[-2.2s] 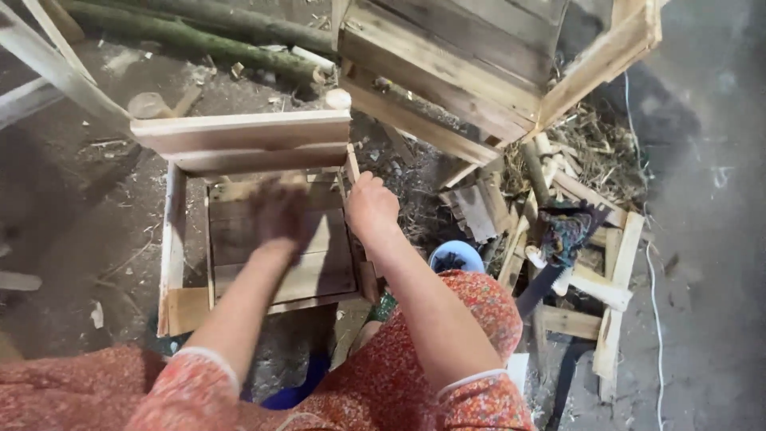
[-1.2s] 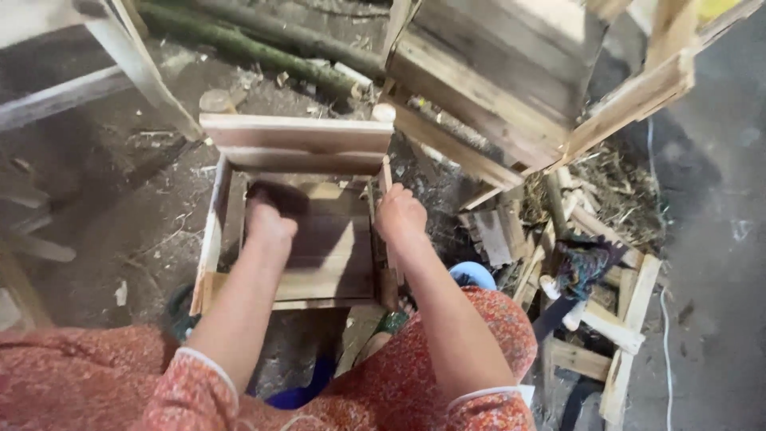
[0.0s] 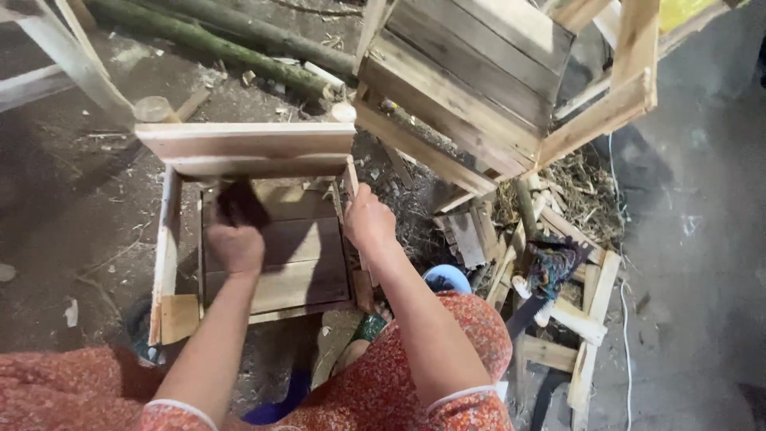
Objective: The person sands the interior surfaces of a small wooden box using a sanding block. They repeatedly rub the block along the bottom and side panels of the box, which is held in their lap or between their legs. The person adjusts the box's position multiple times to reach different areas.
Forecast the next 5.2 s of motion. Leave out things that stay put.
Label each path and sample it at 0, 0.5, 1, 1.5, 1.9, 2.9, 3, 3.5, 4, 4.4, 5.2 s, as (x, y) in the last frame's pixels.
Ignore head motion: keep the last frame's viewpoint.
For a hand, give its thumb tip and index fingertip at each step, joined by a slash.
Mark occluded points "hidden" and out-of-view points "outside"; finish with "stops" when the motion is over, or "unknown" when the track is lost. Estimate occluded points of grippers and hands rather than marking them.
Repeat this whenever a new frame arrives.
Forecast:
small wooden chair: (261, 227) (263, 202) (260, 206) (255, 217) (263, 212) (270, 206) (272, 212) (269, 204) (277, 206) stops
brown sanding block: (243, 204) (286, 198) (295, 256) (302, 278) (266, 235) (248, 190) (289, 228) (244, 237) (251, 230) (226, 242) (274, 269)
left hand: (245, 230)/(235, 217) (309, 213)/(308, 200) (287, 278)/(295, 261) (299, 304)/(316, 286) (267, 265)/(275, 234) (276, 224)/(270, 209) (292, 268)/(302, 255) (268, 271)/(259, 244) (277, 256)/(259, 270) (267, 262)/(249, 276) (287, 290)/(285, 245)
right hand: (351, 205)/(362, 201) (354, 193)/(364, 189) (357, 192)/(365, 192) (349, 195)/(358, 193) (349, 192)/(359, 170) (361, 190)/(371, 171) (361, 191)/(372, 172) (361, 190)/(371, 173) (362, 193)/(372, 174) (359, 196)/(372, 176) (363, 201)/(378, 177)

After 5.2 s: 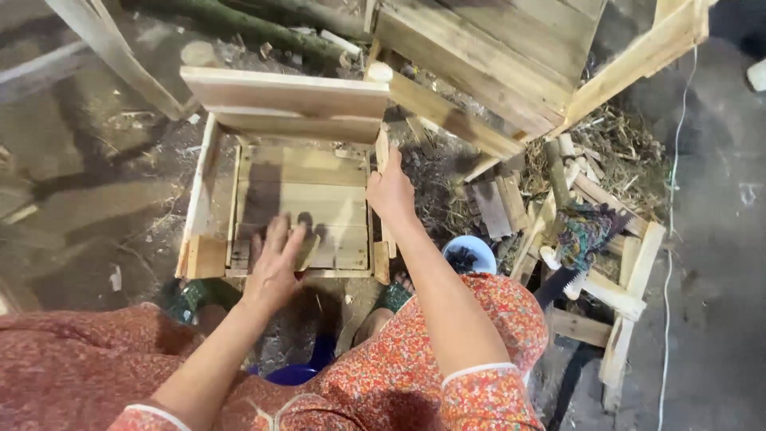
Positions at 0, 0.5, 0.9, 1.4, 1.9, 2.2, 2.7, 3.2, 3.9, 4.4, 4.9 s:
brown sanding block: (291, 243) (300, 231) (307, 216) (329, 167) (268, 173) (309, 234) (319, 259) (235, 62) (292, 66) (121, 83) (100, 64)
left hand: (304, 264)/(301, 219) (310, 255)/(324, 224) (309, 235)/(314, 198) (353, 189)/(358, 158) (289, 189)/(289, 163) (305, 254)/(330, 225) (323, 280)/(340, 254) (250, 78)/(259, 48) (322, 97)/(328, 55) (126, 95)/(132, 68) (119, 79)/(145, 93)
right hand: (379, 173)/(394, 148) (380, 172)/(396, 148) (378, 172)/(395, 149) (375, 161)/(390, 144) (376, 164)/(387, 149) (383, 161)/(389, 146) (388, 156)/(393, 145) (385, 155)/(391, 143) (384, 160)/(390, 147) (380, 163)/(388, 143) (384, 167)/(392, 153)

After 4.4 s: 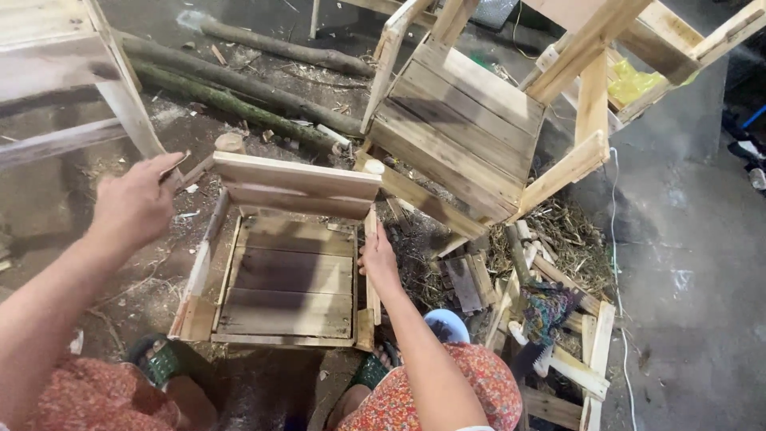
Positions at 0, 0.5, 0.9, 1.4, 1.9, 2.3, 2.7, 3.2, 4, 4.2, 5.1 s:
brown sanding block: (171, 166) (167, 155) (167, 163) (178, 170) (182, 175) (208, 197) (210, 212) (221, 213) (216, 215) (207, 232) (262, 144)
left hand: (174, 176)/(180, 155) (182, 166)/(192, 175) (172, 171)/(191, 174) (184, 180)/(195, 194) (185, 184)/(200, 194) (214, 205)/(224, 193) (219, 222)/(226, 196) (230, 232)/(224, 202) (225, 226)/(221, 203) (225, 242)/(219, 218) (294, 173)/(293, 135)
right hand: (371, 236)/(378, 220) (374, 240)/(380, 228) (376, 240)/(381, 228) (375, 240)/(381, 228) (376, 239)/(382, 229) (375, 240)/(380, 228) (375, 239)/(381, 228) (377, 239)/(382, 228) (376, 238)/(382, 227) (375, 237)/(381, 227) (375, 250)/(385, 240)

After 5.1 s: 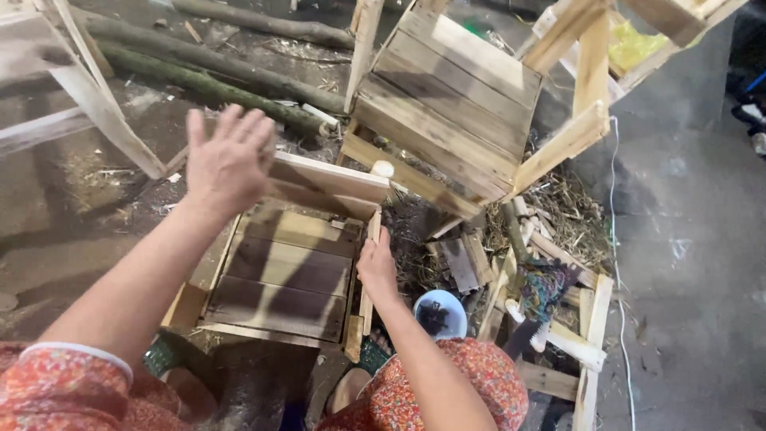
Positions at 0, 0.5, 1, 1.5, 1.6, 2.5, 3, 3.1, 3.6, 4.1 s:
brown sanding block: (239, 134) (371, 231) (312, 229) (254, 256) (246, 259) (298, 262) (324, 284) (319, 285) (315, 346) (91, 286)
left hand: (277, 165)/(273, 123) (370, 242)/(399, 228) (330, 243)/(331, 232) (278, 276)/(284, 240) (264, 282)/(269, 244) (313, 297)/(323, 267) (349, 302)/(350, 274) (344, 305)/(346, 278) (326, 364)/(342, 339) (90, 298)/(94, 273)

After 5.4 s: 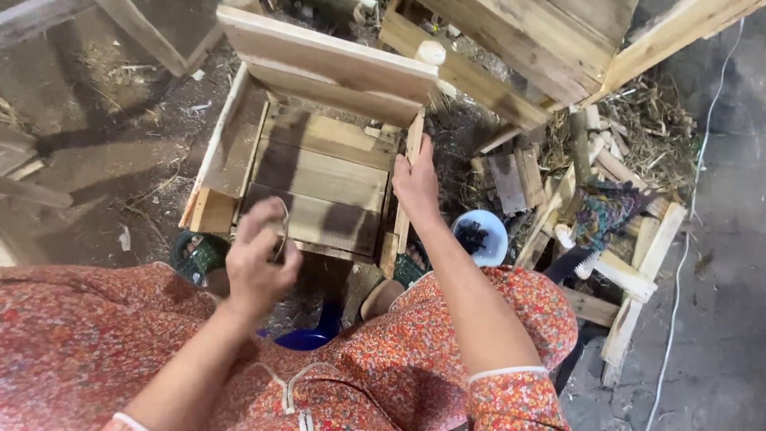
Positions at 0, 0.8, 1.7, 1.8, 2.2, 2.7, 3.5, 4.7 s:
brown sanding block: (275, 230) (331, 148) (455, 71) (448, 81) (155, 18) (234, 72) (154, 161) (219, 76)
left hand: (293, 238)/(284, 251) (354, 165)/(358, 141) (443, 108)/(484, 62) (431, 96)/(473, 60) (168, 35)/(177, 41) (237, 82)/(249, 94) (166, 183)/(171, 201) (228, 84)/(229, 50)

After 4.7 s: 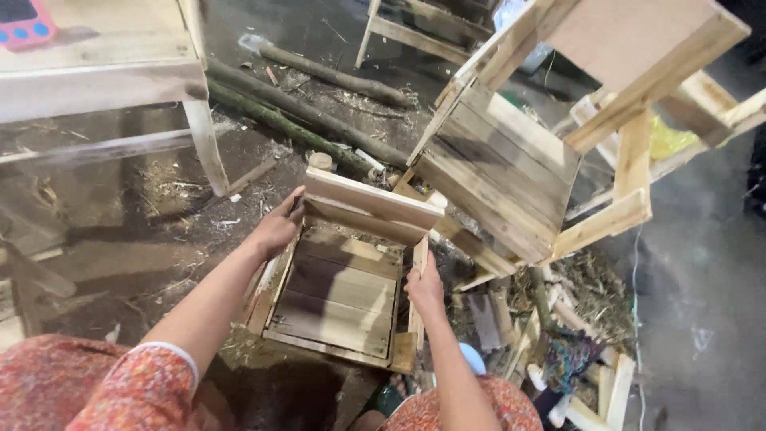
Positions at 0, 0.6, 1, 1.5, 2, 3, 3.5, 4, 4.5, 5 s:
small wooden chair: (342, 269) (343, 258) (348, 260) (348, 265) (345, 265) (344, 253) stops
brown sanding block: (296, 206) (253, 269) (251, 265) (420, 198) (319, 163) (426, 251) (419, 308) (400, 373) (369, 338) (394, 274)
left hand: (303, 212)/(304, 190) (280, 282)/(270, 281) (270, 278)/(250, 253) (427, 209)/(437, 185) (337, 182)/(346, 159) (430, 264)/(426, 237) (422, 311)/(425, 300) (390, 391)/(407, 364) (363, 355)/(388, 330) (406, 289)/(415, 275)
right hand: (417, 271)/(429, 253) (414, 263)/(426, 247) (418, 264)/(430, 249) (418, 270)/(429, 255) (421, 273)/(432, 255) (458, 253)/(433, 252) (457, 263)/(443, 251) (452, 262)/(437, 254) (440, 259)/(441, 247) (442, 260)/(441, 249)

